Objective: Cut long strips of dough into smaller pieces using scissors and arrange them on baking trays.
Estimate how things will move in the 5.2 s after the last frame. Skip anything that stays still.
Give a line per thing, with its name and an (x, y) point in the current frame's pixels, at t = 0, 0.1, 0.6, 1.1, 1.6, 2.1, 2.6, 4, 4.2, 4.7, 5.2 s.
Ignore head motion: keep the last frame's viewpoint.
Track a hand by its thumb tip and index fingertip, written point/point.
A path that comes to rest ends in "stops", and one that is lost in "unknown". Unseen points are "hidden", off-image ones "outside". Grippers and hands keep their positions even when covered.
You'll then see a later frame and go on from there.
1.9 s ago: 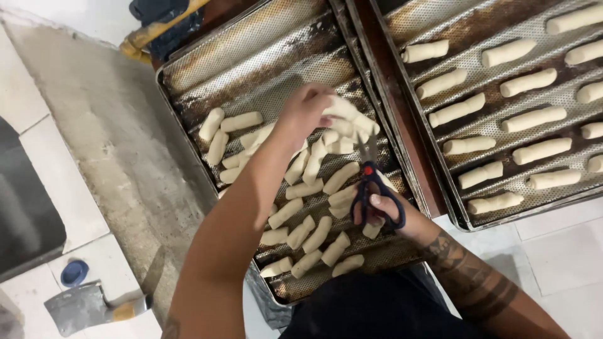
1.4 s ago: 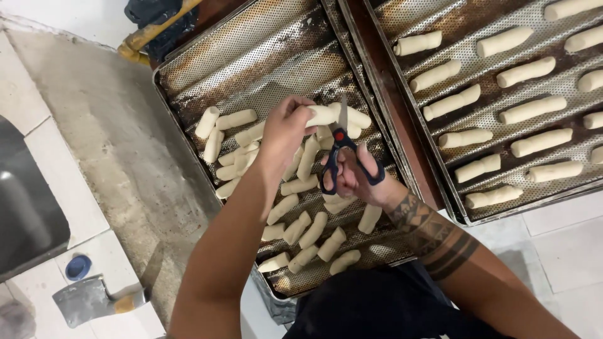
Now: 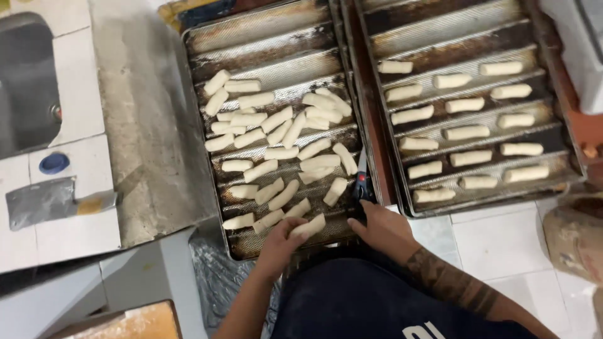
dough piece: (309, 227) (309, 226) (315, 211) hidden hidden hidden hidden hidden hidden hidden hidden
left hand: (306, 233)/(306, 225) (307, 230)/(306, 219) (311, 226)/(309, 211) (357, 266)/(356, 257) (350, 277)/(345, 280) (361, 249)/(359, 248) (343, 261)/(339, 262) (340, 253)/(337, 253) (339, 257)/(336, 258) (333, 252)/(331, 253) (330, 259)/(328, 259)
right hand: (350, 221)/(363, 205) (353, 225)/(364, 207) (410, 254)/(424, 229) (460, 209)/(474, 174) (531, 182)/(533, 168) (488, 176)/(488, 147) (435, 179)/(432, 150) (468, 117)/(471, 103) (453, 115)/(457, 103) (404, 108)/(407, 89) (449, 84)/(450, 75)

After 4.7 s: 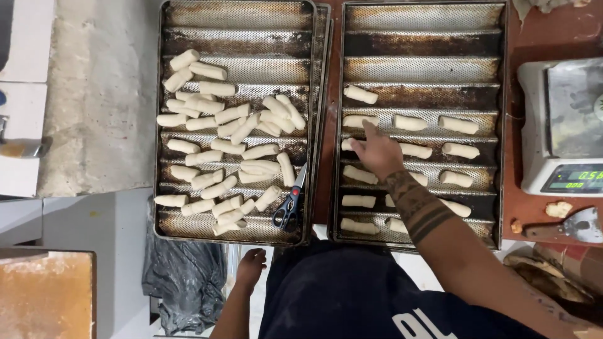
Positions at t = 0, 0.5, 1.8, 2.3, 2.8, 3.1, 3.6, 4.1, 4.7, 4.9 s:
dough piece: (286, 169) (286, 169) (287, 166) (378, 110) (401, 95) (408, 96) stops
dough piece: (268, 198) (268, 198) (273, 196) (259, 197) (330, 200) (385, 161) (457, 97) stops
dough piece: (291, 111) (291, 111) (291, 111) (291, 111) (291, 111) (291, 111) (291, 111) (284, 107) (312, 104) (362, 71)
dough piece: hidden hidden hidden hidden hidden hidden hidden hidden (288, 134) (271, 131)
left hand: (263, 252)/(264, 252) (259, 256)/(260, 256) (277, 205)/(265, 188) (252, 195)/(258, 176) (321, 200)/(319, 181) (376, 160)/(371, 147) (327, 190)/(325, 174) (272, 137)/(276, 96) (282, 149)/(278, 126) (268, 141)/(261, 121)
right hand: (352, 139)/(364, 121) (400, 129)/(408, 120) (282, 177)/(299, 163) (385, 118)/(386, 114) (402, 103)/(406, 93) (400, 147)/(389, 139) (456, 100)/(467, 92) (286, 113)/(290, 98) (303, 114)/(308, 110) (350, 76)/(357, 67)

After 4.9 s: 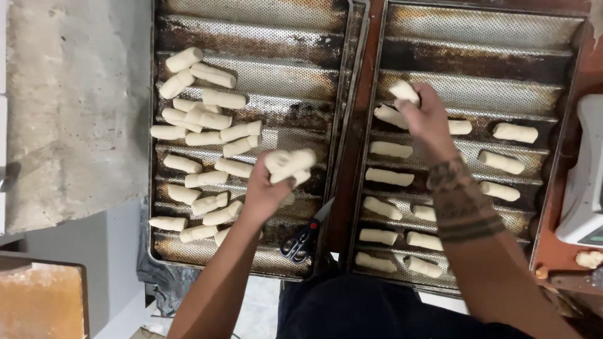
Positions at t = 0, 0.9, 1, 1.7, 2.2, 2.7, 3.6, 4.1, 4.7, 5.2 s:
dough piece: hidden (404, 146) (433, 110) (463, 96) stops
dough piece: (294, 166) (324, 150) (334, 162) (409, 173) (512, 97) (521, 99) stops
dough piece: hidden (295, 127) (311, 138) (385, 151) (396, 179) (419, 160) (394, 54) (408, 54) stops
dough piece: hidden (276, 134) (291, 142) (368, 149) (379, 176) (392, 166) (314, 170) (430, 90) (467, 62) (467, 62)
dough piece: (275, 178) (275, 178) (275, 178) (275, 178) (275, 178) (275, 178) (275, 178) (275, 178) (275, 178) (271, 191)
left hand: (291, 178)/(282, 152) (314, 145)/(302, 121) (328, 156)/(315, 131) (393, 166)/(371, 152) (403, 198)/(394, 181) (396, 169)/(394, 164) (318, 176)/(320, 166) (356, 180)/(352, 159) (266, 211)/(264, 189) (274, 218)/(269, 200)
right hand: (394, 105)/(402, 92) (391, 162)/(404, 136) (426, 124)/(425, 113) (416, 180)/(408, 173) (503, 106)/(516, 87) (415, 170)/(407, 160) (392, 64)/(399, 42) (428, 103)/(436, 85) (336, 156)/(334, 147) (281, 196)/(280, 182)

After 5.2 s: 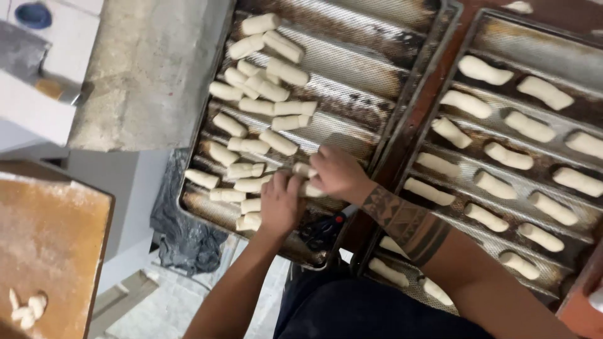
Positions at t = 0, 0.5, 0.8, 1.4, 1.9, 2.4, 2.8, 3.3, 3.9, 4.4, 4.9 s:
dough piece: (304, 170) (594, 114) (602, 106) outside outside outside outside outside outside hidden hidden
dough piece: (310, 187) (311, 199) (357, 205) (420, 155) (480, 37) (500, 38) stops
dough piece: hidden (298, 190) (344, 192) (389, 156) (339, 184) (431, 159) (540, 48) (549, 53) stops
dough piece: (290, 122) (290, 122) (290, 122) (290, 122) (290, 122) (290, 122) (290, 122) (299, 120) (396, 201) outside outside
left hand: (299, 198)/(300, 179) (313, 209)/(301, 186) (359, 212)/(348, 188) (390, 168)/(390, 170) (341, 195)/(342, 196) (407, 195)/(402, 155) (347, 223)/(343, 198) (289, 129)/(289, 115) (411, 202)/(403, 190) (358, 261)/(356, 256) (349, 281)/(346, 270)
right hand: (312, 178)/(314, 165) (591, 125)/outside outside (421, 169)/(420, 160) (481, 44)/(492, 32) (433, 159)/(423, 145) (549, 58)/(555, 45) (529, 68)/(530, 61) (394, 207)/(401, 180) outside outside

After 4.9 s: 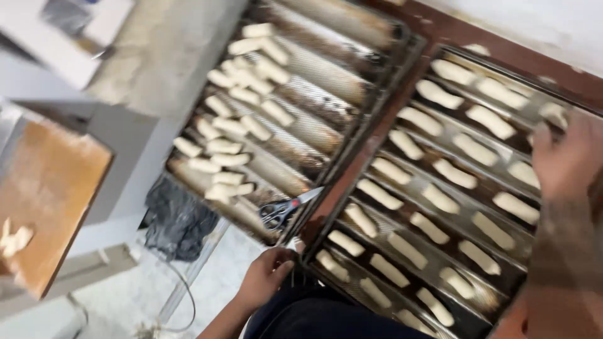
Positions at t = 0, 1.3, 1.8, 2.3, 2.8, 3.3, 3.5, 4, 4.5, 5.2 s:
blue-handled scissors: (287, 207) (227, 168) (72, 176) (40, 182) stops
dough piece: hidden hidden hidden (195, 184) (228, 205) (181, 195) (142, 165) (126, 156) (131, 162) (131, 162)
dough piece: hidden hidden hidden (223, 203) (225, 206) (187, 204) (163, 188) (160, 180) (209, 205) (216, 198)
dough piece: hidden hidden hidden (235, 185) (204, 189) (172, 194) (147, 179) (138, 167) (142, 172) (157, 199)
left hand: (291, 264)/(291, 255) (180, 195)/(185, 184) (85, 191)/(85, 192) (153, 185)/(158, 181) (223, 196)/(229, 185) (173, 206)/(185, 191) (152, 191)/(161, 180) (151, 180)/(161, 171) (161, 183)/(172, 182) (175, 209)/(192, 197)
right hand: (545, 128)/(563, 116) (219, 194)/(230, 188) (205, 185)/(217, 171) (235, 210)/(241, 193) (256, 229)/(262, 219) (214, 218)/(226, 203) (184, 191)/(191, 175) (174, 180)/(180, 169) (193, 214)/(216, 202) (183, 218)/(200, 202)

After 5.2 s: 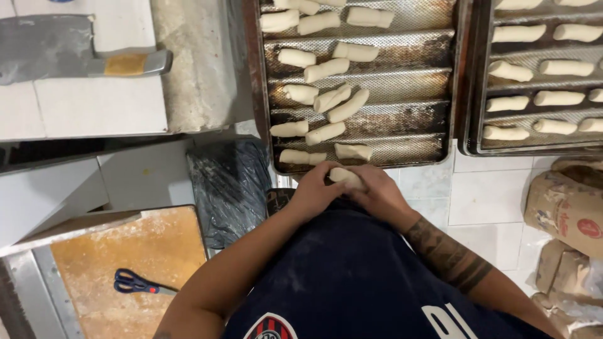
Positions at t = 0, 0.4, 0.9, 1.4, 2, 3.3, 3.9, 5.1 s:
dough piece: (347, 178) (391, 148) (398, 147) (406, 147) (406, 147) (406, 147) (406, 147) hidden
dough piece: (349, 105) (349, 105) (358, 121) (337, 130) (333, 130) (340, 129) stops
dough piece: (325, 133) (325, 133) (330, 134) (263, 122) (292, 138) (399, 124) (419, 125) (419, 125)
dough piece: (301, 93) (301, 93) (301, 93) (301, 93) (301, 93) (301, 93) (280, 108) (284, 99)
dough piece: (333, 98) (333, 98) (333, 98) (333, 98) (333, 98) (333, 98) (330, 111) (342, 96)
left hand: (350, 182)/(339, 166) (295, 147)/(293, 136) (324, 138)/(324, 128) (278, 132)/(272, 113) (285, 137)/(292, 126) (340, 147)/(339, 138) (282, 119)/(275, 103) (297, 153)/(294, 139)
right hand: (346, 191)/(349, 165) (387, 150)/(389, 132) (367, 128)/(368, 112) (349, 140)/(343, 127) (346, 136)/(342, 124) (402, 137)/(409, 114) (335, 122)/(337, 101) (349, 99)/(350, 84)

